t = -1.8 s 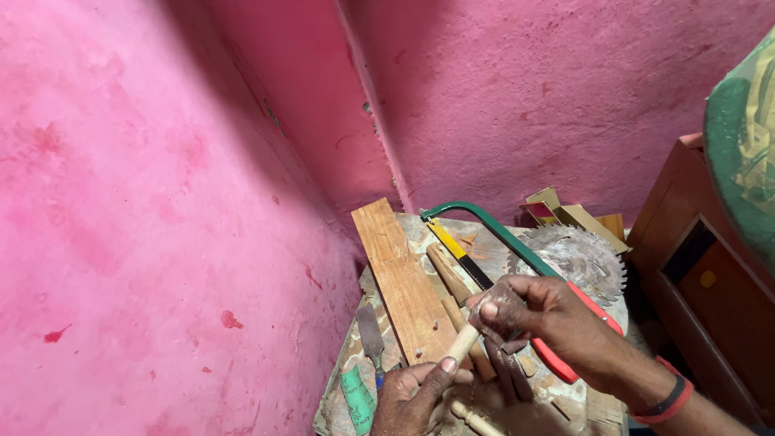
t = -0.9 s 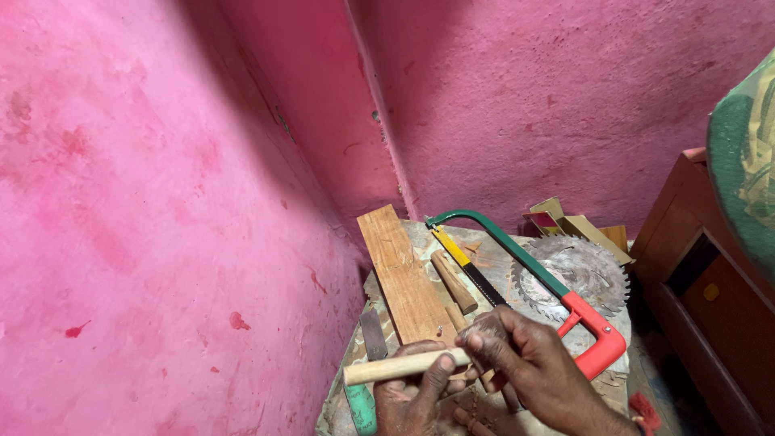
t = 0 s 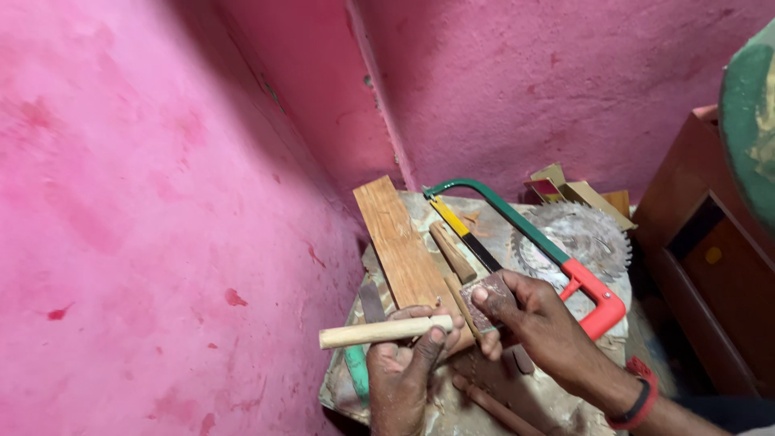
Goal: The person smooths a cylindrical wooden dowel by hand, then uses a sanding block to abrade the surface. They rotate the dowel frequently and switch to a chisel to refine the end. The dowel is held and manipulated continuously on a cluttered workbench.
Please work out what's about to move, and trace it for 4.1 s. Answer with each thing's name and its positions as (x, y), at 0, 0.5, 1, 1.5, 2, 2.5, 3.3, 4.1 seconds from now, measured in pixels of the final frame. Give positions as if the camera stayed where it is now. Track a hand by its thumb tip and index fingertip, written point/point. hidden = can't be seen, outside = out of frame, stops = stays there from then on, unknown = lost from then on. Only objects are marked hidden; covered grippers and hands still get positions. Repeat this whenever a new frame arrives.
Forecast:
pale wooden dowel: (386, 331) (393, 321) (402, 318) (409, 323) (422, 325) (418, 322) (424, 322) (425, 319)
left hand: (439, 332)/(433, 313) (424, 317)/(430, 304) (442, 321)/(432, 299) (460, 328)/(447, 304) (465, 326)/(454, 309) (461, 320)/(450, 304) (465, 322)/(452, 304) (466, 327)/(455, 312)

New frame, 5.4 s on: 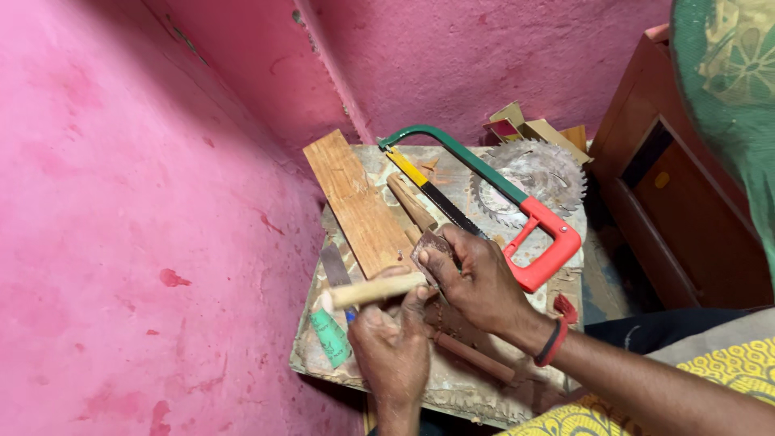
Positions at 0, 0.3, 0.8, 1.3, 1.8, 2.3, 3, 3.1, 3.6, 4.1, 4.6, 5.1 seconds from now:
pale wooden dowel: (375, 289) (369, 288) (354, 290) (360, 286) (358, 287) (359, 293) (353, 297) (352, 298) (359, 300) (381, 302) (383, 302) (376, 299)
folded brown sandpaper piece: (432, 256) (431, 258) (425, 274) (443, 257) (444, 254) (444, 254) (440, 256) (439, 256) (431, 267) (434, 257) (436, 256) (434, 266)
left hand: (421, 290)/(407, 274) (417, 288)/(404, 272) (399, 286)/(383, 269) (394, 288)/(380, 269) (393, 287)/(383, 265) (400, 287)/(386, 269) (398, 294)/(370, 279) (400, 293)/(374, 279) (407, 291)/(389, 273) (419, 294)/(407, 279) (422, 295)/(409, 279) (416, 291)/(403, 277)
right hand: (426, 259)/(436, 267) (427, 262)/(437, 269) (420, 276)/(428, 278) (438, 251)/(432, 265) (437, 247)/(436, 263) (435, 251)/(434, 265) (430, 254)/(432, 263) (430, 256)/(433, 265) (423, 269)/(432, 273) (424, 260)/(434, 263) (425, 256)/(432, 261) (424, 265)/(439, 269)

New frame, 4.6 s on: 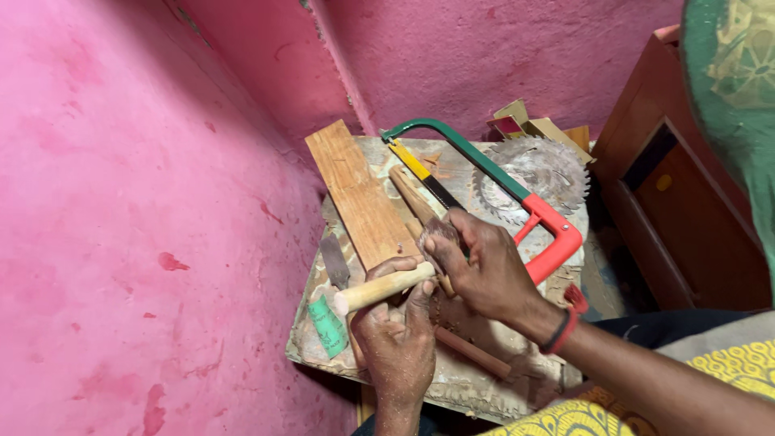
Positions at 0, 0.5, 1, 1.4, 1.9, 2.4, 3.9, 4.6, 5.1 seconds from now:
pale wooden dowel: (384, 287) (376, 284) (384, 285) (378, 277) (377, 268) (381, 270) (379, 270) stops
left hand: (424, 282)/(411, 264) (417, 277)/(405, 263) (424, 279)/(414, 268) (422, 281)/(413, 264) (418, 279)/(401, 255) (421, 278)/(404, 257) (416, 282)/(398, 256) stops

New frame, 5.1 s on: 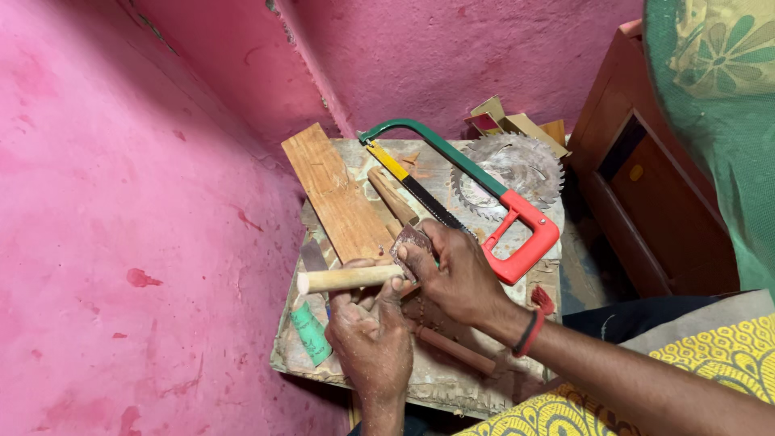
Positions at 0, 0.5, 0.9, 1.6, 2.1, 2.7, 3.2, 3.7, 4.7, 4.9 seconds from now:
left hand: (396, 284)/(374, 265) (400, 283)/(377, 267) (391, 281)/(364, 263) (395, 283)/(370, 264) (397, 286)/(362, 261) (391, 283)/(356, 262) (393, 282)/(361, 260) (395, 278)/(368, 260) stops

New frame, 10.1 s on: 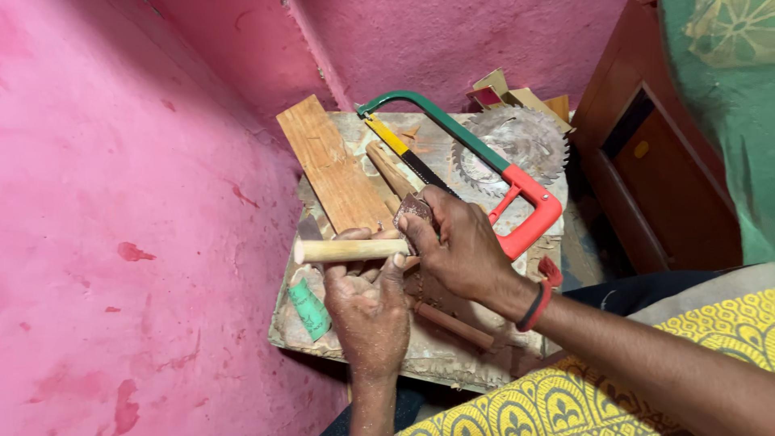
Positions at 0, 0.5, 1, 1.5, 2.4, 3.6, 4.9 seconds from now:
folded brown sandpaper piece: (413, 218) (409, 237) (410, 226) (412, 214) (412, 240) (413, 231) (408, 238)

